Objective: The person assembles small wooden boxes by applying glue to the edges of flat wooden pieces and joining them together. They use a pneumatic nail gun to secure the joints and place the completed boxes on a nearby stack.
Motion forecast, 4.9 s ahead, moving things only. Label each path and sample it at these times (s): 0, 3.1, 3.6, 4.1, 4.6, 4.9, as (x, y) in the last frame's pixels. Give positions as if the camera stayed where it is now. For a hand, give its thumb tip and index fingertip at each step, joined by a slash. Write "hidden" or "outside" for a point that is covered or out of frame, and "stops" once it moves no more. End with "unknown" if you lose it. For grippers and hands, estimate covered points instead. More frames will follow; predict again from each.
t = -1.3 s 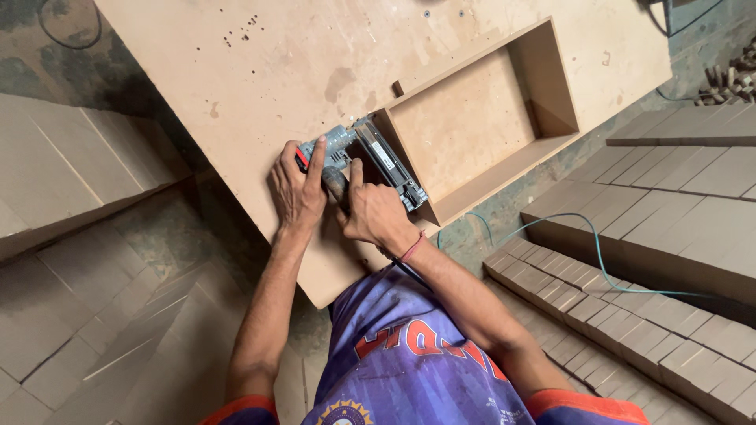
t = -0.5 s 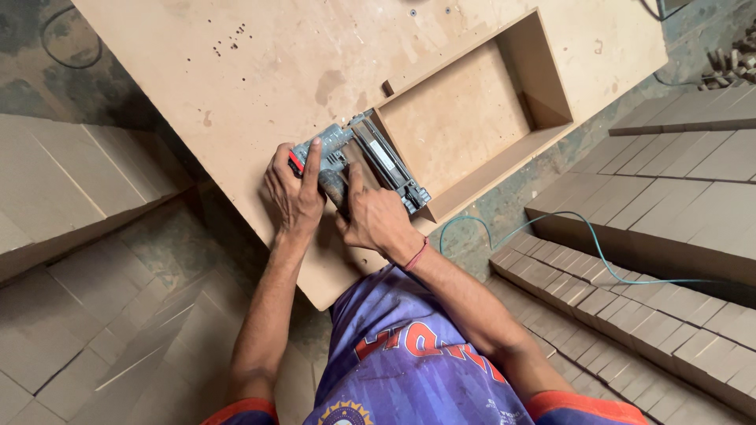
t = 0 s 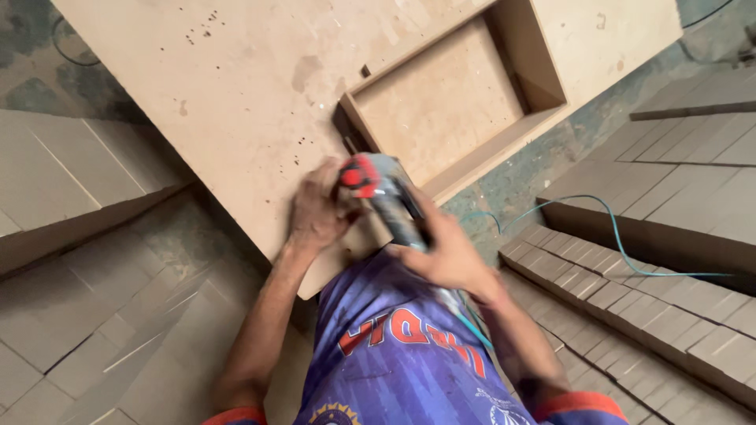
grey and red pneumatic nail gun: (390, 203) (513, 156) (516, 156) (538, 161) (479, 173) (478, 176)
rectangular wooden box frame: (451, 100) hidden hidden hidden (451, 133) (451, 133)
right hand: (397, 253)/(407, 182) (508, 157)/(499, 153) (512, 159)/(502, 153) (538, 174)/(517, 162) (451, 203)/(464, 172) (452, 202)/(465, 173)

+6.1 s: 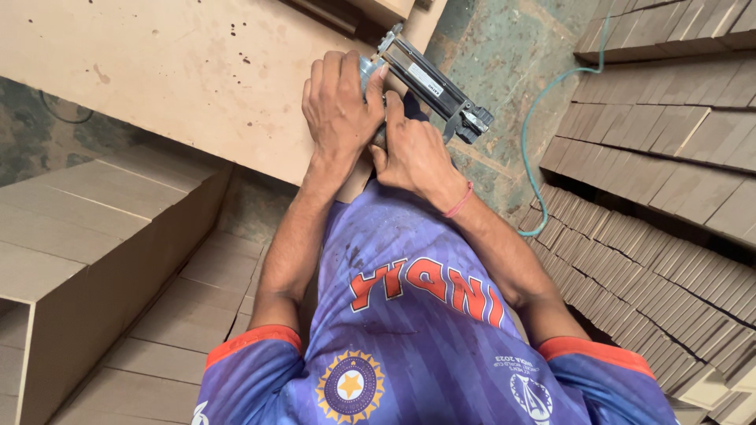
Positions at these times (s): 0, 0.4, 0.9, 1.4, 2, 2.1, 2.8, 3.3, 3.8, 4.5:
grey and red pneumatic nail gun: (413, 90) (414, 89) (450, 113) outside outside stops
rectangular wooden box frame: (354, 14) (354, 14) (354, 14) (354, 14) outside outside (118, 69) outside (28, 232) (56, 236)
left hand: (383, 71)/(358, 54) (383, 71)/(358, 53) (372, 47)/(371, 45) (352, 47)/(356, 52) (370, 78)/(349, 73) (371, 80)/(353, 79) (247, 192)/(207, 214) (74, 246)/(85, 281) (94, 248)/(115, 276) (107, 258)/(125, 283)
right hand: (377, 147)/(395, 93) (377, 149)/(395, 95) (461, 141)/(501, 82) outside outside outside (251, 29)/(287, 21) (336, 113)/(314, 89) (348, 80)/(336, 73) (351, 89)/(345, 83)

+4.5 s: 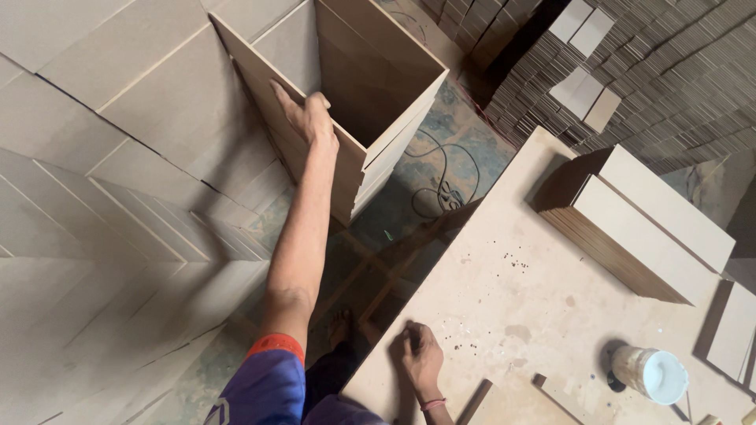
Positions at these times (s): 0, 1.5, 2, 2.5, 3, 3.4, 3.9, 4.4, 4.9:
short wooden panel: hidden hidden hidden outside (579, 381) (502, 361) (499, 419) outside outside
left hand: (321, 103)/(270, 80) (394, 217)/(387, 216) (466, 349)/(464, 343) (511, 373)/(508, 364) (585, 398)/(574, 357) (500, 372)/(514, 345) (502, 421)/(501, 374) outside/(547, 424) outside/(557, 420)
right hand: (408, 331)/(410, 326) (587, 346)/(599, 332) (706, 365)/(736, 379) (744, 378)/(749, 376) outside outside/(530, 419) (565, 420)/(596, 391) outside/(597, 421) outside/(593, 421)

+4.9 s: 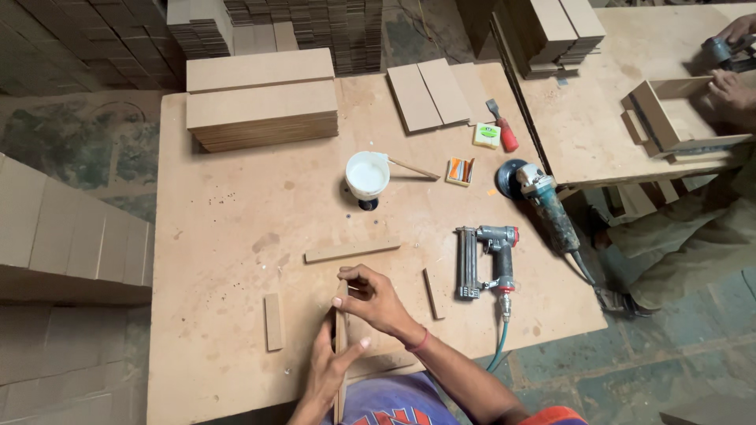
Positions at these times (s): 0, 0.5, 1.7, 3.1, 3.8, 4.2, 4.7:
short wooden panel: (343, 342) (341, 334) (296, 344) (236, 370) (171, 405) (181, 410) (125, 402)
short wooden panel: (338, 342) (333, 339) (297, 353) (282, 345) (240, 366) (245, 372) (185, 368)
wooden glue spreader stick: (409, 166) (409, 166) (406, 191) (300, 317) (307, 354) (296, 295) (320, 363)
left hand: (363, 337)/(340, 303) (345, 335)/(337, 306) (314, 359)/(296, 326) (287, 386)/(281, 327) (254, 389)/(249, 338) (250, 392)/(255, 339) (221, 381)/(195, 335)
right hand: (337, 299)/(339, 278) (324, 298)/(327, 274) (389, 196)/(390, 195) (313, 326)/(302, 309) (335, 350)/(306, 342) (339, 297)/(303, 292) (337, 368)/(314, 353)

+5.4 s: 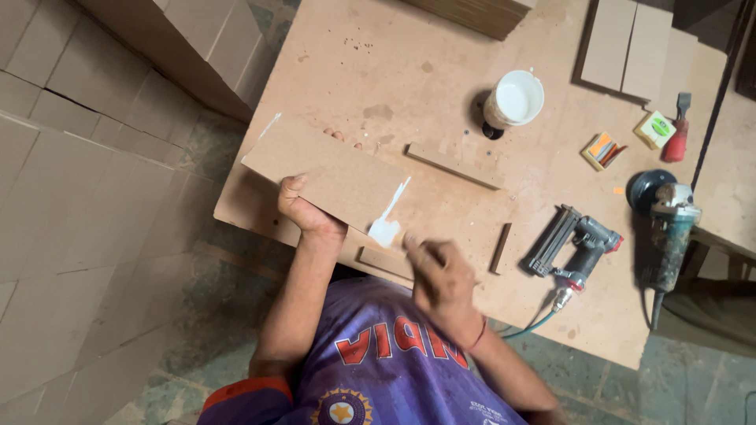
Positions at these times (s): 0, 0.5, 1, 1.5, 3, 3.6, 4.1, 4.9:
short wooden panel: (326, 179) (319, 169) (408, 178) (425, 210) (369, 171) (377, 170) (368, 167) (356, 181)
short wooden panel: (326, 177) (318, 167) (402, 176) hidden hidden hidden hidden (338, 181)
wooden glue spreader stick: (408, 244) (387, 270) (432, 199) (476, 169) (425, 224) (484, 194) (436, 249) (559, 103)
left hand: (301, 181)/(313, 129) (302, 172)/(314, 127) (421, 200)/(387, 152) (409, 219)/(417, 200) (362, 177)/(361, 169) (370, 179)/(368, 170) (364, 178)/(362, 167) (362, 208)/(354, 193)
right hand: (417, 254)/(409, 233) (416, 287)/(397, 255) (415, 204)/(464, 176) (466, 184)/(475, 170) (431, 219)/(425, 231) (482, 202)/(484, 182) (442, 255)/(435, 231) (502, 105)/(507, 81)

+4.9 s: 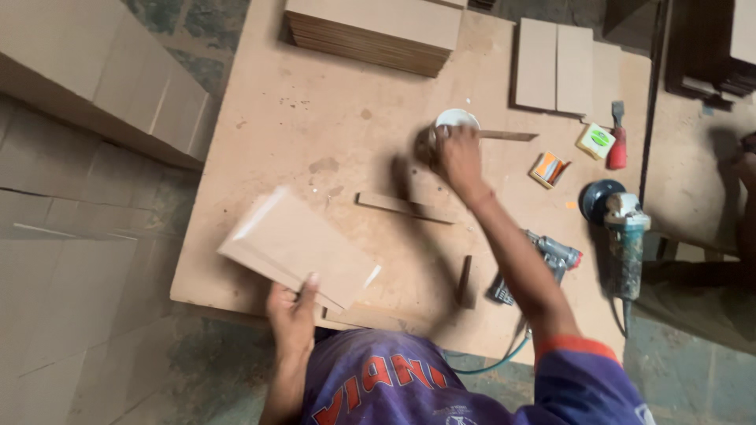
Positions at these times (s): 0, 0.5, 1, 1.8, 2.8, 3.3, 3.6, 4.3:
short wooden panel: (307, 248) (442, 263) (475, 262) (481, 274) (471, 273) stops
short wooden panel: (286, 254) (314, 243) (271, 223) (326, 250) (320, 237) (318, 231) (317, 234) (312, 244)
long wooden panel: (376, 17) hidden hidden hidden (347, 22) (345, 37) (331, 85) (396, 206)
long wooden panel: hidden hidden hidden hidden hidden (353, 25) (330, 112) (335, 119)
left hand: (314, 276)/(305, 262) (304, 233)/(314, 223) (244, 242)/(293, 196) (327, 255)/(322, 220) (321, 244)/(317, 210) (320, 241)/(316, 207) (320, 240)/(314, 208) (318, 223)/(321, 183)
right hand: (433, 150)/(434, 128) (457, 249)/(464, 244) (485, 244)/(497, 244) (483, 225)/(514, 215) (360, 68)/(369, 26) (369, 88)/(369, 29) (352, 112)/(355, 64) (434, 214)/(432, 206)

